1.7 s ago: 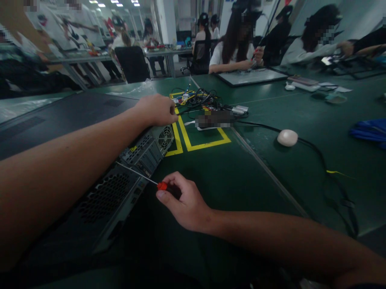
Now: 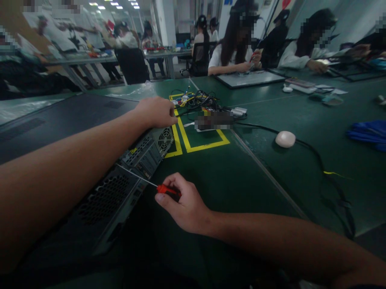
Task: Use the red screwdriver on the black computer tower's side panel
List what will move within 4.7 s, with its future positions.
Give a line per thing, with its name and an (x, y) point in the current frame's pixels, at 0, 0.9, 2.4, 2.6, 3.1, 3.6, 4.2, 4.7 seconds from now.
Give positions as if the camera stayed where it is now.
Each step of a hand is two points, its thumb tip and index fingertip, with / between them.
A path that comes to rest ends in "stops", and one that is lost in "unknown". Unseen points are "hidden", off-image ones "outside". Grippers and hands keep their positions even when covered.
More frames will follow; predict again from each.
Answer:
right hand: (144, 198)/(163, 190) (153, 187)/(158, 194) (143, 198)/(162, 189) (144, 198)/(162, 189) (144, 197)/(162, 190) (153, 188)/(156, 192) (143, 200)/(163, 189) (143, 200)/(162, 189)

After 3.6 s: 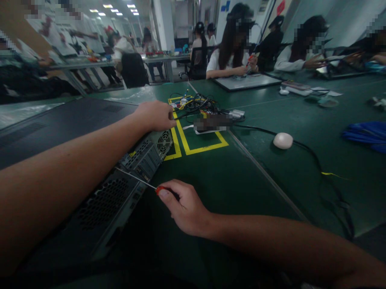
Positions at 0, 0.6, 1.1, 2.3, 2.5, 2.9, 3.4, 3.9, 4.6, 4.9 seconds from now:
right hand: (152, 191)/(155, 196) (142, 204)/(162, 193) (142, 204)/(161, 192) (148, 196)/(156, 193) (142, 208)/(162, 192) (142, 204)/(162, 193) (142, 205)/(161, 193) (142, 203)/(161, 193) (152, 192)/(157, 198) (152, 193)/(156, 192)

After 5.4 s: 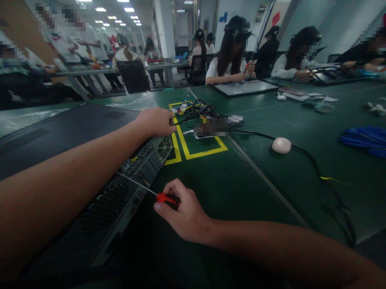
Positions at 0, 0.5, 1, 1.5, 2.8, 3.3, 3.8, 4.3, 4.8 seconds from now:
right hand: (144, 211)/(163, 198) (144, 210)/(163, 198) (144, 209)/(163, 198) (142, 209)/(163, 198) (138, 217)/(163, 196) (137, 216)/(162, 198) (139, 216)/(163, 197) (146, 207)/(163, 197) (153, 199)/(159, 199)

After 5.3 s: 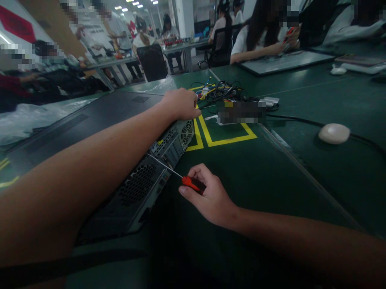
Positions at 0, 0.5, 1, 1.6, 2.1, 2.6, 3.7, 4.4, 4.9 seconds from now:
left hand: (198, 116)/(196, 109) (198, 116)/(195, 110) (197, 110)/(196, 99) (187, 108)/(188, 100) stops
right hand: (176, 189)/(187, 181) (177, 187)/(187, 182) (176, 187)/(187, 182) (177, 186)/(186, 184) (179, 179)/(181, 184) (177, 186)/(188, 183) (177, 183)/(185, 184) (175, 191)/(186, 183) (173, 190)/(185, 184)

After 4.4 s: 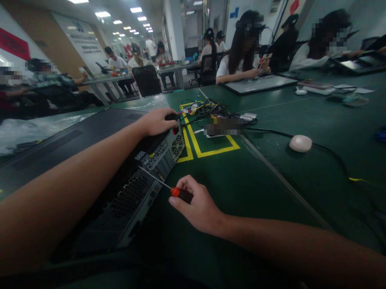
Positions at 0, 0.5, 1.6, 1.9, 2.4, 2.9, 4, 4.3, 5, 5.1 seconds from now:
right hand: (166, 201)/(176, 193) (163, 200)/(175, 194) (168, 190)/(171, 195) (167, 200)/(176, 193) (167, 197)/(175, 193) (167, 195)/(174, 193) (166, 200)/(173, 190) (165, 200)/(175, 192) stops

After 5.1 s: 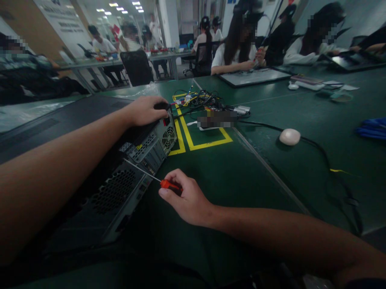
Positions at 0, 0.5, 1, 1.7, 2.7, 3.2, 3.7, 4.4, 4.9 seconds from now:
right hand: (150, 194)/(164, 186) (149, 192)/(163, 188) (157, 183)/(159, 190) (155, 194)/(166, 186) (150, 193)/(164, 186) (155, 185)/(162, 190) (152, 197)/(165, 185) (148, 196)/(164, 186) (151, 193)/(164, 186)

